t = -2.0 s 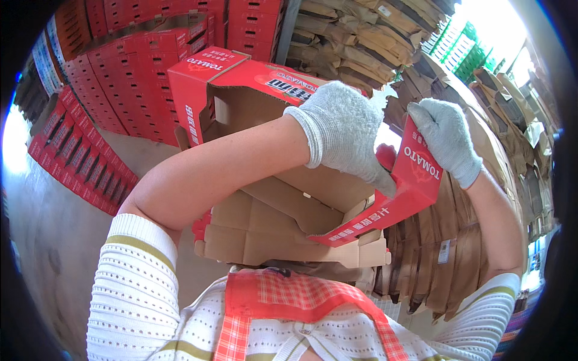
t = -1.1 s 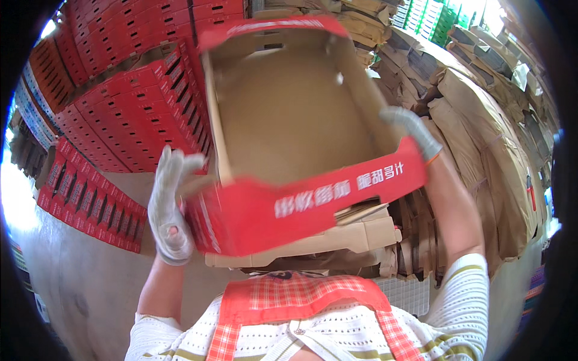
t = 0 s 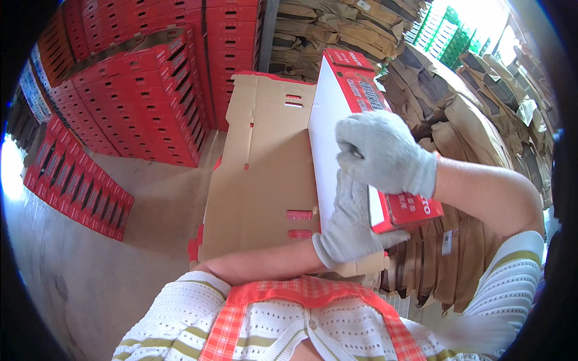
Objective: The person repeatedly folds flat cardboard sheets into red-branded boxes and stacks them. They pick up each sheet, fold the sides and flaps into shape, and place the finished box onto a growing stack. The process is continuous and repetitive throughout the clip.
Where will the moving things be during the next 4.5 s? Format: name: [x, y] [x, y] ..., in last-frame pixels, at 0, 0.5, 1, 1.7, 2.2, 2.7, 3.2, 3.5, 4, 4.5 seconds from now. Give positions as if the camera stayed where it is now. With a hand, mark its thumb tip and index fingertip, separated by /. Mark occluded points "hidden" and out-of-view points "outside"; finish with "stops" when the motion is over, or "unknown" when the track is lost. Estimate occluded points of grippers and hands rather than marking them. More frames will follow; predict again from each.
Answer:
red tomato cardboard box: [361, 140] [263, 165] [160, 185] [179, 281] stops
red tomato cardboard box: [280, 171] [280, 171] [282, 213] [266, 173] [284, 178] [298, 175] [303, 184] [305, 206] [303, 187] [356, 180]
left hand: [396, 236]/[372, 162] [219, 237]/[200, 178] [183, 251]/[161, 195] [192, 207]/[171, 191] [218, 161]/[220, 157] [269, 173]/[254, 159] [237, 194]/[226, 187] [246, 275]/[241, 264] [243, 196]/[235, 169] [294, 226]/[311, 225]
right hand: [342, 157]/[348, 151] [348, 166]/[348, 171] [346, 189]/[347, 190] [365, 181]/[376, 176] [365, 180]/[381, 171] [305, 199]/[308, 181] [350, 208]/[351, 196] [356, 285]/[346, 267] [351, 208]/[363, 180] [420, 155]/[399, 85]

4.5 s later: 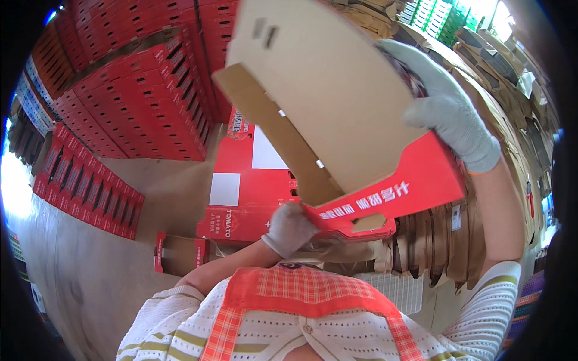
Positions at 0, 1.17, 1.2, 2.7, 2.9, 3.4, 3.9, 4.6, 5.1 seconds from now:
red tomato cardboard box: [334, 122] [192, 174] [171, 185] [310, 97] [269, 98] [296, 115] [301, 179] [314, 195] [325, 162]
left hand: [299, 202]/[315, 200] [376, 141]/[342, 86] [378, 125]/[351, 69] [397, 213]/[358, 135] [387, 205]/[348, 125] [367, 206]/[328, 142] [215, 163]/[235, 135] [226, 285]/[263, 262] [260, 185]/[257, 161]
right hand: [406, 109]/[380, 50] [340, 82]/[341, 86] [333, 77]/[332, 82] [332, 124]/[334, 117] [293, 129]/[286, 107] [294, 71]/[299, 73] [380, 190]/[365, 181] [375, 293]/[352, 268] [381, 177]/[374, 164]

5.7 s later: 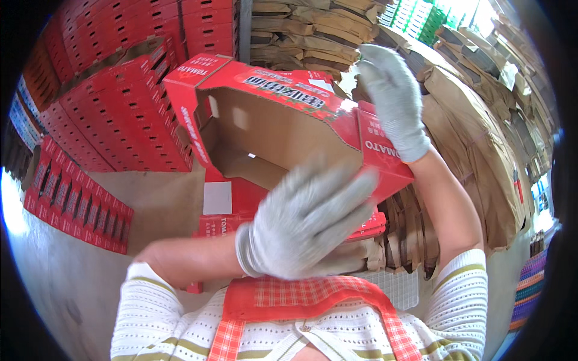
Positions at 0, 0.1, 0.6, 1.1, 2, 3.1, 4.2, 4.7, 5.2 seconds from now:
red tomato cardboard box: [284, 140] [280, 147] [274, 141] [284, 148] [369, 112] [281, 126] [133, 273] [160, 269] [166, 261]
left hand: [351, 256]/[367, 201] [358, 171]/[341, 92] [368, 157]/[335, 109] [334, 63]/[334, 48] [412, 205]/[416, 116] [270, 184]/[255, 143] [215, 279]/[211, 274] [214, 262]/[210, 262] [214, 275]/[212, 270]
right hand: [350, 76]/[356, 54] [363, 79]/[374, 59] [377, 96]/[390, 102] [325, 129]/[314, 85] [426, 108]/[420, 95] [320, 146]/[318, 121] [176, 268]/[163, 267] [192, 257]/[187, 259] [202, 264]/[197, 262]

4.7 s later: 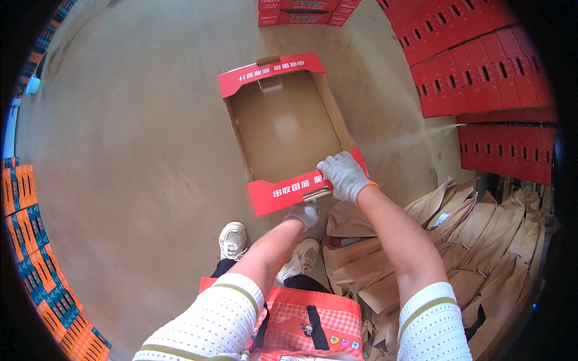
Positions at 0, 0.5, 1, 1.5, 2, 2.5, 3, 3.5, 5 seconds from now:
red tomato cardboard box: [289, 131] [307, 131] [406, 179] stops
stack of flat red box sheets: [505, 329] [505, 329] [505, 329] [505, 329] [491, 324] [494, 339] [489, 332] hidden hidden
brown wrapping paper: hidden hidden hidden hidden outside outside hidden hidden [450, 335]
left hand: [320, 208]/[313, 194] [301, 217]/[304, 206] [271, 297]/[267, 291] [398, 331]/[409, 291] [526, 274]/[506, 279] [526, 266]/[506, 268] [522, 276]/[502, 266] unknown
right hand: [330, 184]/[323, 172] [315, 194]/[313, 181] [264, 261]/[268, 247] unknown

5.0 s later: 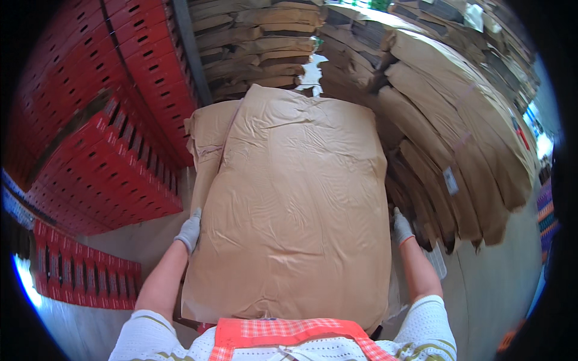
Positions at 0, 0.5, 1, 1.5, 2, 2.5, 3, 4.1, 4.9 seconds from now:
stack of flat red box sheets: hidden hidden hidden hidden [273, 175] [273, 175] [273, 175] [275, 187] [242, 280]
brown wrapping paper: [294, 203] [290, 197] [270, 187] [264, 190] [116, 214] [180, 213] [220, 217] [178, 184] [178, 184]
red tomato cardboard box: hidden hidden hidden hidden [264, 160] [264, 160] [264, 160] [275, 173] [272, 181]
left hand: [196, 206]/[202, 209] [210, 225]/[222, 235] [186, 218]/[201, 228] [323, 284]/[311, 243] [164, 231]/[119, 214] [145, 247]/[146, 248] [199, 283]/[200, 286] [204, 229]/[216, 229] [202, 206]/[190, 206]
right hand: [391, 207]/[380, 209] [383, 182]/[372, 187] [344, 154]/[339, 163] [349, 154]/[344, 153] [103, 172]/[101, 184] [235, 208]/[228, 188] [252, 211]/[242, 195] [364, 183]/[354, 190] [342, 171]/[353, 154]

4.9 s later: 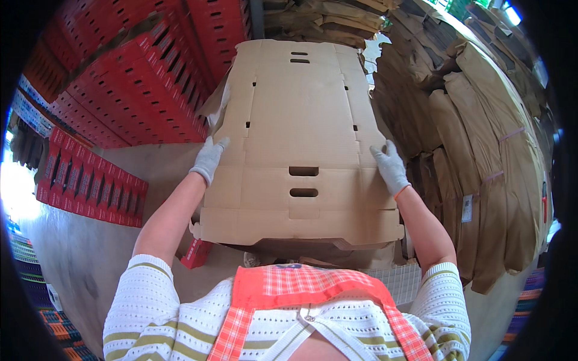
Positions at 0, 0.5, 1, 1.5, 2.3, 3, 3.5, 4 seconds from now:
red tomato cardboard box: [301, 135] [293, 140] [290, 147] [286, 178] [245, 118] [237, 120] [237, 128] [316, 113]
left hand: [224, 140]/[213, 137] [269, 138]/[253, 124] [236, 155]/[227, 155] [231, 232]/[234, 225] [309, 203]/[325, 215] [344, 160]/[304, 85] [267, 119]/[254, 26] [286, 213]/[291, 133]
right hand: [372, 150]/[387, 139] [319, 160]/[325, 140] [367, 160]/[365, 147] [351, 255]/[353, 243] [305, 160]/[247, 80] [365, 64]/[380, 63] [281, 102]/[275, 60] [352, 141]/[343, 139]

